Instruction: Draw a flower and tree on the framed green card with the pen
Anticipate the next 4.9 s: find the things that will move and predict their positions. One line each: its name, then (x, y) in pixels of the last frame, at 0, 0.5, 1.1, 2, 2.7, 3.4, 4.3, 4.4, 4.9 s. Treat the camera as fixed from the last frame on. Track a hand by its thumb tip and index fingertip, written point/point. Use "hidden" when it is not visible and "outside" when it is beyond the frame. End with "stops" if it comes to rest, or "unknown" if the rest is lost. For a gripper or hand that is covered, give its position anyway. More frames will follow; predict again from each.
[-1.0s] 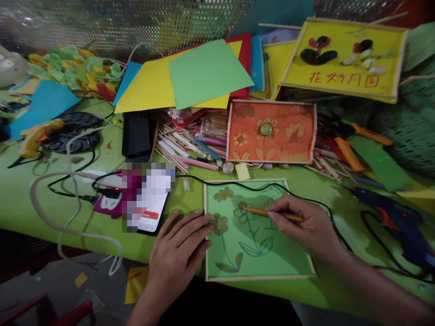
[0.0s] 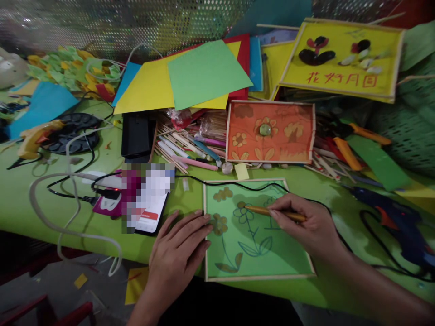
left hand: (204, 237)/(214, 228) (203, 238)/(214, 228) (203, 238)/(214, 229) (204, 237)/(214, 230) (203, 238)/(214, 229) (201, 238)/(213, 229) (199, 234)/(205, 228) stops
right hand: (271, 211)/(272, 215) (271, 211)/(272, 216) (268, 210)/(267, 214) (274, 211)/(274, 215) (270, 210)/(270, 214) (275, 205)/(274, 208) (266, 212)/(265, 214) (265, 212)/(262, 213) (267, 214)/(268, 218)

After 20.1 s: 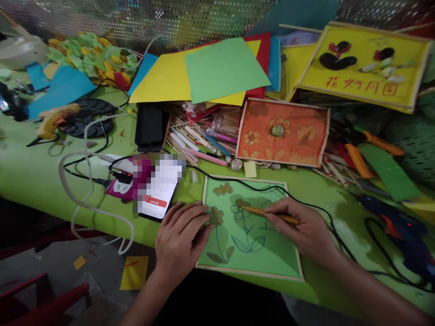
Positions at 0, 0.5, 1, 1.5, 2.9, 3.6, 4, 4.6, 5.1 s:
gold pen: (269, 215) (272, 214) (274, 217) (270, 216) (271, 215) (273, 216) (273, 215) (280, 211) (292, 193)
framed green card with flower drawings: (248, 225) (248, 225) (248, 225) (248, 225) (248, 225) (248, 225) (248, 225) (248, 225) (259, 219)
left hand: (206, 222)/(212, 220) (206, 222)/(212, 220) (206, 223)/(212, 220) (207, 223)/(212, 220) (207, 222)/(211, 220) (206, 223)/(211, 220) (207, 223)/(211, 220) (207, 223)/(212, 220) (227, 220)/(229, 212)
right hand: (268, 214)/(267, 216) (271, 213)/(270, 216) (273, 216)/(273, 221) (268, 215)/(267, 217) (270, 214)/(269, 216) (270, 213)/(270, 217) (271, 214)/(273, 218) (277, 210)/(276, 210) (295, 199)/(293, 189)

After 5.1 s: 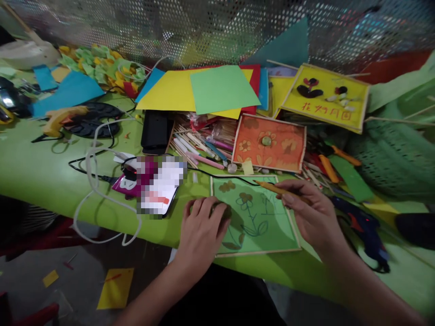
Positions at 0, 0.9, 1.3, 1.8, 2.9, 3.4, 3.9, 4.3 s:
gold pen: (279, 191) (265, 209) stops
right hand: (280, 195)/(279, 188) (261, 209)/(261, 209) stops

